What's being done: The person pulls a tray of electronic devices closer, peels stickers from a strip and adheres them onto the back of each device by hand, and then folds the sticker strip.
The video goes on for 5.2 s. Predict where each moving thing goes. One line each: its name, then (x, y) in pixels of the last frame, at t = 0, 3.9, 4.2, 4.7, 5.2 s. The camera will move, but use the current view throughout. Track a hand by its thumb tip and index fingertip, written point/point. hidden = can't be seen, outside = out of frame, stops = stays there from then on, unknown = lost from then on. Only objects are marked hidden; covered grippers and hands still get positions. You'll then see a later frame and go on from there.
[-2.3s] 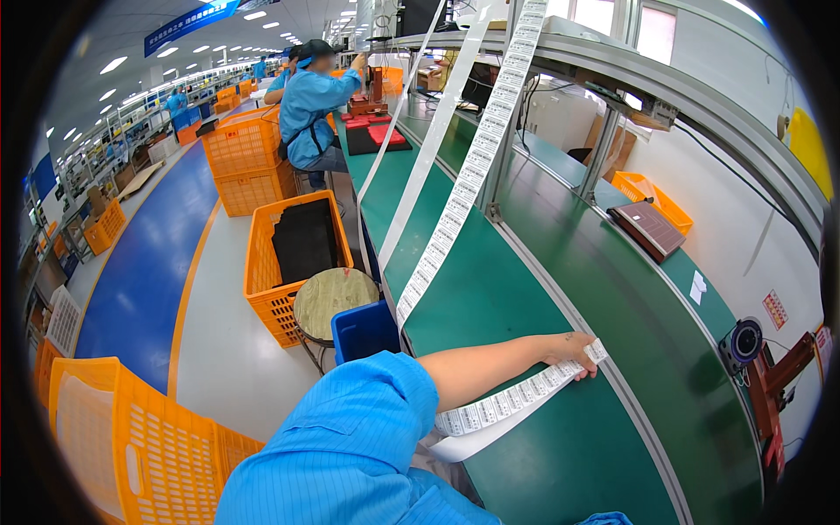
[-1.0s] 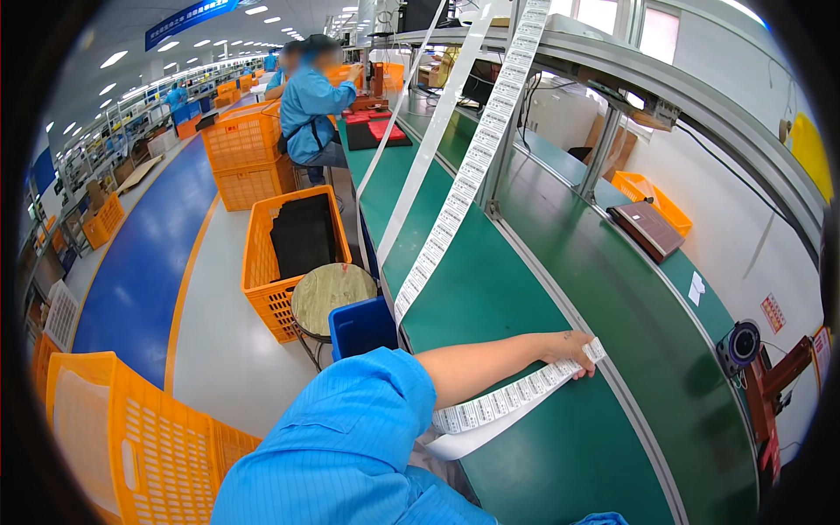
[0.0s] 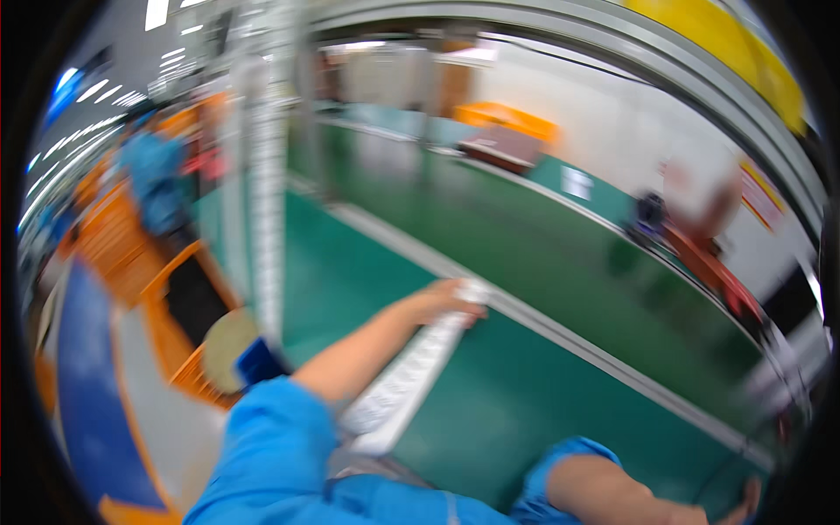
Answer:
white barcode sticker strip: (413, 364) (407, 359) (401, 351) (416, 340) (469, 339)
left hand: (483, 312)/(485, 304) (475, 308)/(476, 297) (459, 293)/(459, 292) (461, 291)/(461, 285) (512, 299)/(515, 295)

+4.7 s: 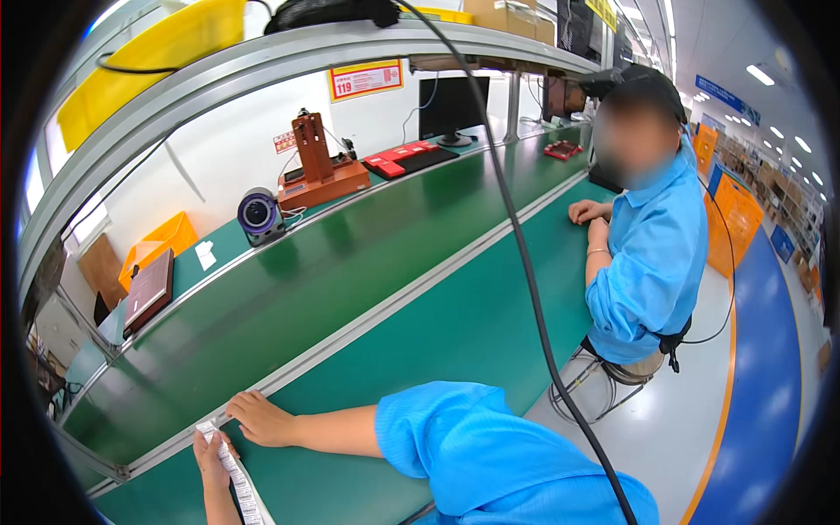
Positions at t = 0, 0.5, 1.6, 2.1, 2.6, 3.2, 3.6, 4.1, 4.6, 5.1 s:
white barcode sticker strip: (241, 486) (255, 447) (267, 471) (271, 473) (261, 461) stops
left hand: (213, 430)/(211, 426) (237, 395)/(237, 389) (253, 397)/(247, 385) (258, 399)/(252, 391) (249, 401)/(246, 393) stops
right hand: (244, 426)/(232, 415) (243, 400)/(247, 394) (254, 402)/(259, 396) (259, 401)/(264, 394) (250, 406)/(255, 399) stops

